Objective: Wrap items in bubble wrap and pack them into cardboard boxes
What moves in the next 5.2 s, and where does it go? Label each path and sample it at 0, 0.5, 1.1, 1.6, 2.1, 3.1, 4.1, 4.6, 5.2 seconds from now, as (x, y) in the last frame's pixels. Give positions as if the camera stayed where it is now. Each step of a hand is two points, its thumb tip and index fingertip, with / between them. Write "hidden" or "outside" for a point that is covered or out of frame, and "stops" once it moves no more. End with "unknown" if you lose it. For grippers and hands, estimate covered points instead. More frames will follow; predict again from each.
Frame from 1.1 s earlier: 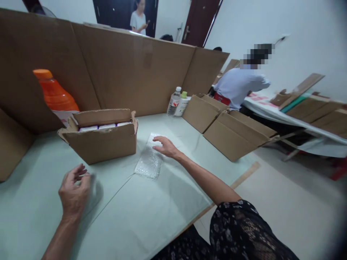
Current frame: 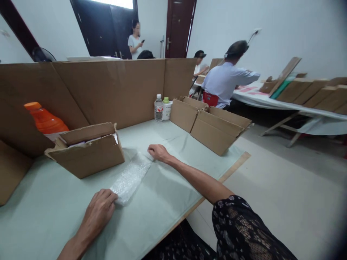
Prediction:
cardboard box with purple-and-white packs: (89, 152) (89, 152) (89, 152) (89, 152) (89, 152) (89, 152) (96, 147) (48, 193) outside
bubble wrap sheet: (131, 178) (110, 187) (118, 184) (128, 178) (123, 184) (95, 141) outside stops
left hand: (109, 201)/(116, 200) (106, 181)/(105, 175) (103, 185)/(101, 174) (117, 185)/(120, 182) (112, 189)/(112, 180) (73, 145)/(74, 144) (84, 155)/(79, 151) (28, 240)/(8, 238) outside
right hand: (149, 151)/(147, 154) (120, 178)/(119, 181) (131, 178)/(128, 176) (136, 164)/(136, 165) (133, 168)/(135, 168) (112, 133)/(109, 133) (119, 146)/(118, 138) (86, 168)/(82, 160) outside

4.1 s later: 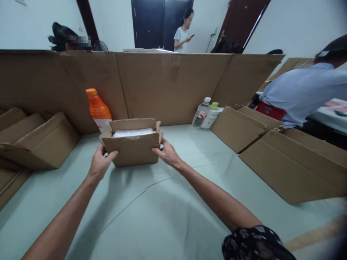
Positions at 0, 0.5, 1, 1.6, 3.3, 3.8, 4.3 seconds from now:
cardboard box with purple-and-white packs: (133, 144) (93, 179) outside (35, 183) stops
cardboard box with white carton: (296, 165) (296, 165) (296, 165) (296, 165) (296, 165) (297, 174) (167, 170)
left hand: (122, 151)/(117, 143) (66, 222)/(53, 209) outside (50, 239)/(26, 234) (161, 216)/(164, 201) (164, 227)/(167, 211) (135, 207)/(127, 188)
right hand: (155, 149)/(154, 140) (121, 165)/(118, 155) (36, 198)/(39, 181) (71, 203)/(69, 194) (191, 177)/(190, 166) (297, 166)/(301, 168) (176, 180)/(173, 179)

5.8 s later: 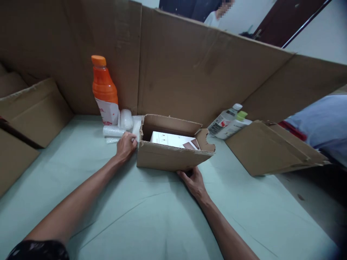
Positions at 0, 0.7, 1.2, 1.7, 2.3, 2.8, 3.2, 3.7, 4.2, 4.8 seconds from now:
bubble wrap sheet: (136, 130) (80, 194) (80, 194) (80, 191) (129, 252) (125, 237) (133, 222) outside outside outside
left hand: (136, 140)/(137, 141) (131, 164)/(127, 150) (150, 161)/(147, 144) (92, 191)/(86, 174) (119, 215)/(115, 182) outside/(146, 228) (117, 181)/(118, 173) outside/(131, 255) outside outside
right hand: (178, 169)/(183, 161) (179, 172)/(182, 160) (181, 160)/(182, 151) (184, 173)/(183, 159) (140, 222)/(144, 180) (138, 221)/(138, 199) (146, 233)/(144, 208) outside/(141, 225) outside/(136, 242) (135, 183)/(134, 175)

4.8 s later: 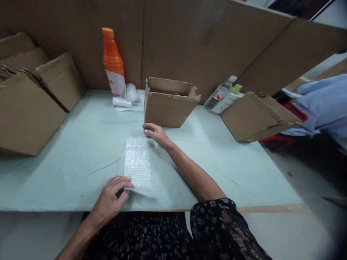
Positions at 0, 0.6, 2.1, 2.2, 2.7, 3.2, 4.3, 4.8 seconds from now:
bubble wrap sheet: (138, 165) (137, 155) (140, 169) (139, 169) (148, 165) (192, 73) hidden hidden
left hand: (126, 187)/(133, 187) (128, 161)/(126, 150) (132, 166)/(133, 156) (132, 168)/(131, 154) (138, 160)/(137, 160) (156, 101)/(158, 98) (149, 110)/(144, 98) (160, 114)/(156, 101)
right hand: (142, 133)/(141, 129) (141, 181)/(136, 169) (147, 173)/(146, 167) (147, 173)/(145, 169) (156, 161)/(158, 160) (199, 77)/(202, 79) (182, 85)/(177, 88) (191, 112)/(191, 107)

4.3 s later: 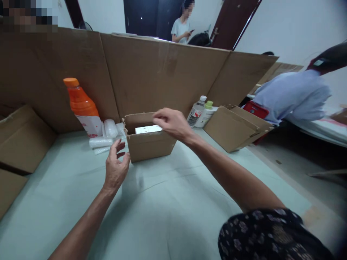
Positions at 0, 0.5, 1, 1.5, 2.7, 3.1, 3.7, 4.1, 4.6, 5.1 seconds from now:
cardboard box with white carton: (151, 139) (154, 137) (121, 179) (66, 198) (40, 139) stops
cardboard box with white carton: (234, 128) (234, 128) (234, 128) (234, 128) (234, 128) (234, 128) (235, 129) (197, 161) (144, 180) (145, 149)
left hand: (128, 152)/(120, 139) (141, 154)/(134, 138) (109, 237)/(87, 215) outside/(27, 256) (68, 169)/(67, 161) (104, 193)/(104, 176) (159, 228)/(161, 211) (139, 213)/(130, 192) (124, 210)/(117, 197) (121, 173)/(119, 159)
right hand: (156, 121)/(153, 123) (173, 141)/(172, 134) (155, 175)/(155, 168) (112, 173)/(109, 156) (71, 188)/(73, 186) (142, 192)/(139, 183) (242, 129)/(237, 127) (215, 166)/(207, 166) (194, 194)/(185, 179) (166, 166)/(162, 157)

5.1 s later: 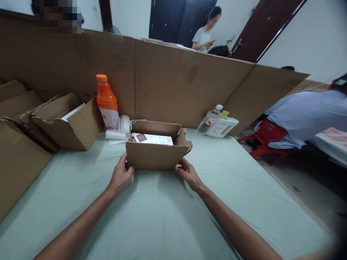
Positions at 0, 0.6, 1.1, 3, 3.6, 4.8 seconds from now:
bubble wrap sheet: (125, 123) (124, 124) (107, 122) (118, 236) (116, 220) (128, 224)
left hand: (132, 165)/(131, 153) (121, 131)/(122, 128) (89, 130)/(89, 122) (96, 229)/(108, 207) (102, 239)/(105, 214) (108, 254)/(114, 230)
right hand: (175, 167)/(172, 158) (174, 166)/(173, 162) (174, 167)/(173, 161) outside outside/(125, 252) (133, 244)/(127, 234)

